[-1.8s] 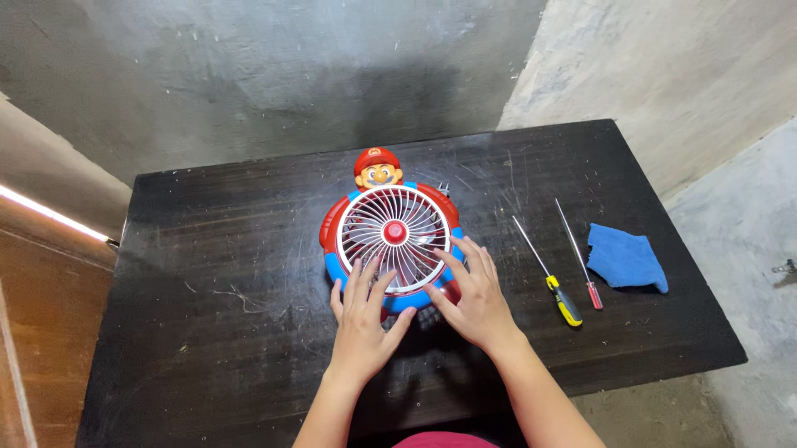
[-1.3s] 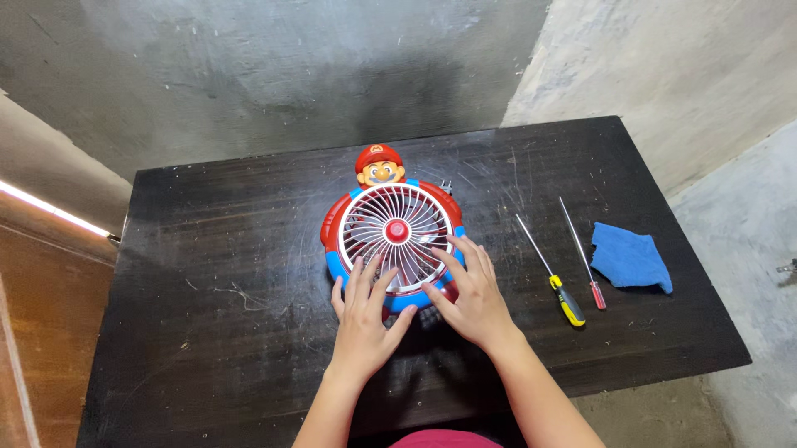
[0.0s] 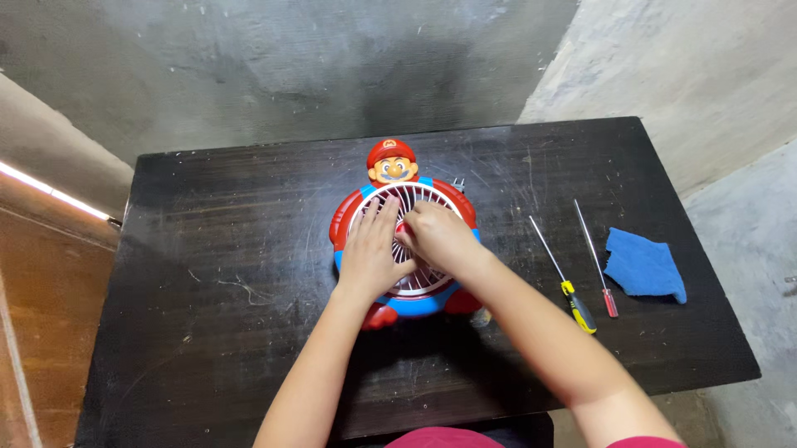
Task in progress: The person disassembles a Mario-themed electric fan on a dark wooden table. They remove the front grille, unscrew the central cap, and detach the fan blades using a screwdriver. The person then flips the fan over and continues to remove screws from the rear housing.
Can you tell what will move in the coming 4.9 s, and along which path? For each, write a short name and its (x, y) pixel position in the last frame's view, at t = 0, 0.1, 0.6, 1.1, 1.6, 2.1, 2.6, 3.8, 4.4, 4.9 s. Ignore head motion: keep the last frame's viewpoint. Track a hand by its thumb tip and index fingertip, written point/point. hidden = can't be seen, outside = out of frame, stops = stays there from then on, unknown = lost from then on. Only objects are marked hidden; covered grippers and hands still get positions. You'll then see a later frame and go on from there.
left hand: (414, 261)/(394, 200) (409, 262)/(397, 203) (423, 262)/(391, 203) (422, 263)/(390, 203) (423, 263)/(386, 202) (406, 267)/(395, 207) (416, 253)/(383, 201) (424, 264)/(387, 206) stops
right hand: (398, 239)/(410, 229) (401, 243)/(403, 230) (406, 242)/(411, 230) (414, 250)/(403, 234) (405, 241)/(404, 216) (400, 241)/(421, 227) (398, 239)/(415, 227) (411, 253)/(401, 230) (406, 249)/(399, 227) (395, 235)/(407, 208)

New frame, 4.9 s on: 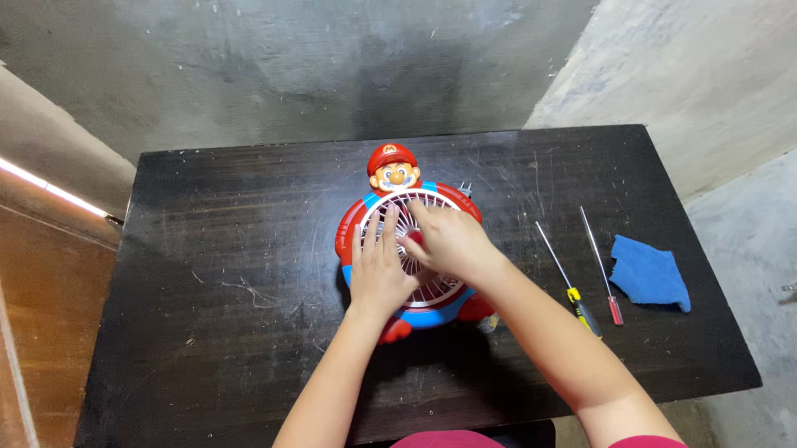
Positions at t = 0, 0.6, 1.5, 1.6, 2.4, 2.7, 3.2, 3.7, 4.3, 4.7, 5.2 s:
round red fan cap: (413, 239) (431, 238) (502, 238) (496, 244) stops
red-handled screwdriver: (604, 274) (604, 274) (604, 274) (604, 274) (604, 274) (604, 274) (603, 268) (587, 274) (556, 270) (579, 262) (584, 237)
left hand: (438, 274)/(393, 211) (433, 273)/(396, 211) (436, 268)/(400, 215) (434, 267)/(400, 216) (554, 304)/(540, 250) (591, 313)/(575, 272) (581, 317)/(569, 288) (572, 323)/(569, 292) (549, 324)/(548, 292) (566, 312)/(565, 272) (456, 241)/(469, 220)
right hand: (405, 242)/(418, 214) (433, 254)/(436, 233) (493, 245)/(507, 230) (487, 250)/(499, 237) (517, 253)/(533, 235) (562, 276)/(568, 254) (580, 291)/(592, 284) (581, 298)/(586, 288) (556, 296)/(560, 290) (582, 273)/(594, 272) (633, 228)/(685, 218)

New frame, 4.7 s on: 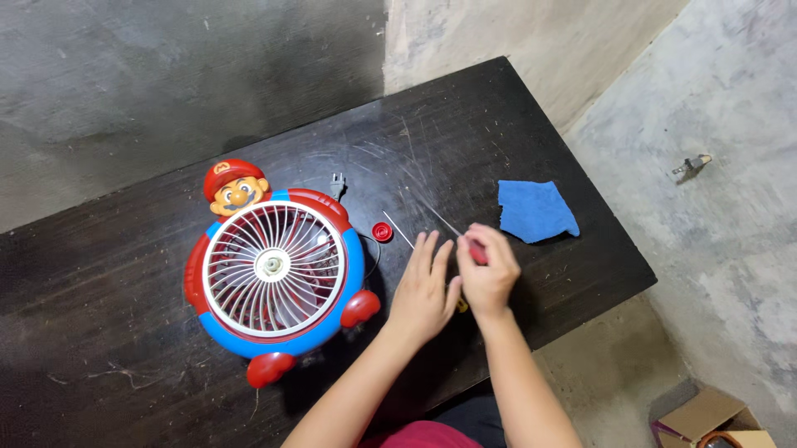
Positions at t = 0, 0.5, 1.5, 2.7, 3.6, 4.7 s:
red-handled screwdriver: (453, 230) (426, 216) (229, 196) (178, 227) (154, 242) (153, 239)
left hand: (460, 280)/(448, 242) (308, 255)/(313, 230) (296, 287)/(265, 244) (301, 285)/(267, 244) (301, 283)/(269, 245) (307, 279)/(269, 230)
right hand: (464, 238)/(472, 234) (465, 195)/(515, 167) (254, 204)/(246, 140) (197, 237)/(203, 211) (204, 241)/(176, 223) (183, 234)/(149, 206)

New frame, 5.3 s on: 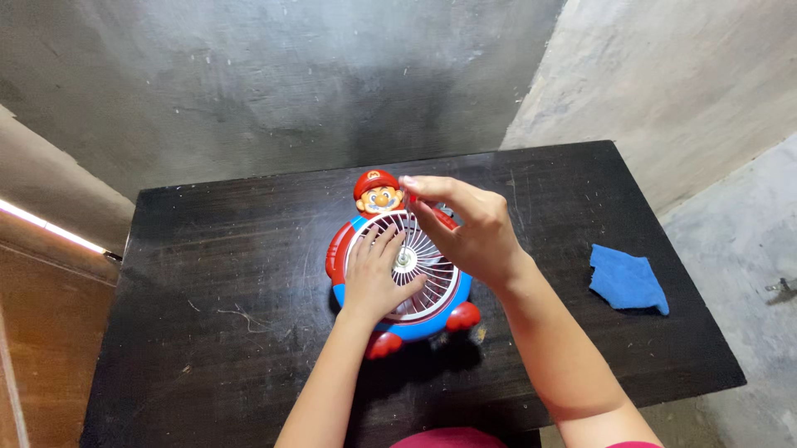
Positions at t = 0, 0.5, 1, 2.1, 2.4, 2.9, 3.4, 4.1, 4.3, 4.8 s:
left hand: (422, 280)/(402, 233) (426, 278)/(402, 235) (427, 279)/(407, 239) (422, 272)/(407, 226) (422, 271)/(405, 225) (430, 272)/(417, 230) stops
right hand: (408, 207)/(414, 182) (411, 193)/(421, 166) (409, 195)/(431, 169) (406, 206)/(414, 171) (395, 210)/(411, 175) (408, 203)/(411, 168) (409, 207)/(426, 183) (409, 211)/(415, 189) (403, 214)/(414, 187) (406, 207)/(425, 180)

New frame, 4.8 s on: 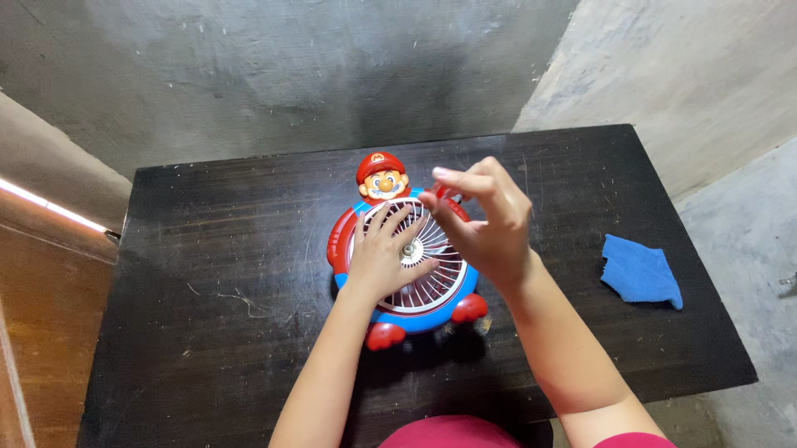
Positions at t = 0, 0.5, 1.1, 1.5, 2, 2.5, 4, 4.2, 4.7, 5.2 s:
red-handled screwdriver: (437, 199) (526, 160) (551, 238) (541, 246) (533, 256) (543, 254) hidden hidden (528, 244) (528, 244)
yellow and black screwdriver: hidden (525, 300) (525, 300) (525, 300) (523, 300) (540, 278) (470, 200) (471, 200) (457, 207) (413, 218)
left hand: (437, 266)/(424, 220) (435, 266)/(419, 223) (430, 266)/(428, 221) (513, 316)/(514, 272) (527, 330)/(542, 321) (537, 317)/(561, 301) (418, 282)/(426, 228) (415, 282)/(421, 228) (409, 285)/(415, 221) (414, 276)/(417, 221)
right hand: (416, 198)/(438, 170) (523, 155)/(553, 132) (589, 251)/(601, 251) (570, 266)/(581, 267) (545, 283)/(553, 281) (563, 280)/(565, 268) (480, 205)/(569, 163) (481, 205)/(569, 159) (461, 214)/(535, 160) (410, 235)/(422, 197)

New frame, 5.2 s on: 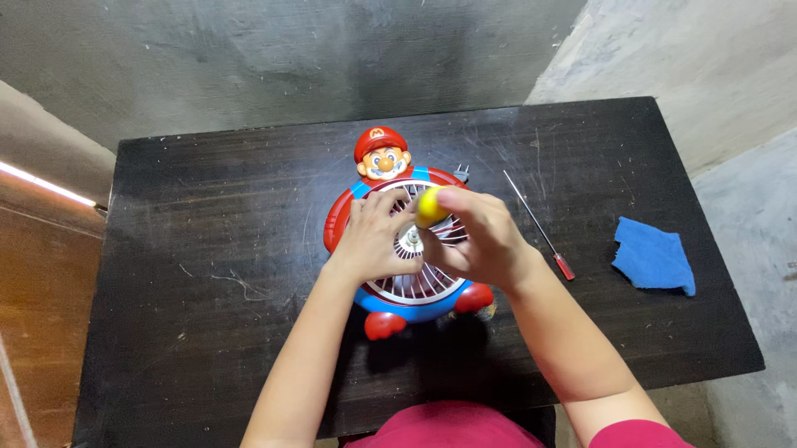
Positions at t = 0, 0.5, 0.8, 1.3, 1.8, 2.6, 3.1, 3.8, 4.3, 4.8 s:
yellow and black screwdriver: (425, 213) (436, 199) (445, 194) (436, 184) (428, 187) (422, 195) (441, 197) (440, 179) (450, 192) (455, 187)
left hand: (420, 266)/(424, 207) (414, 270)/(419, 213) (419, 266)/(427, 210) (412, 238)/(404, 229) (415, 236)/(411, 227) stops
right hand: (420, 230)/(439, 192) (435, 208)/(456, 149) (426, 201)/(462, 150) (439, 176)/(457, 126) (441, 182)/(448, 135) (465, 174)/(420, 159) (470, 198)/(440, 153) (448, 179)/(432, 149) (460, 173)/(471, 140) (488, 169)/(466, 126)

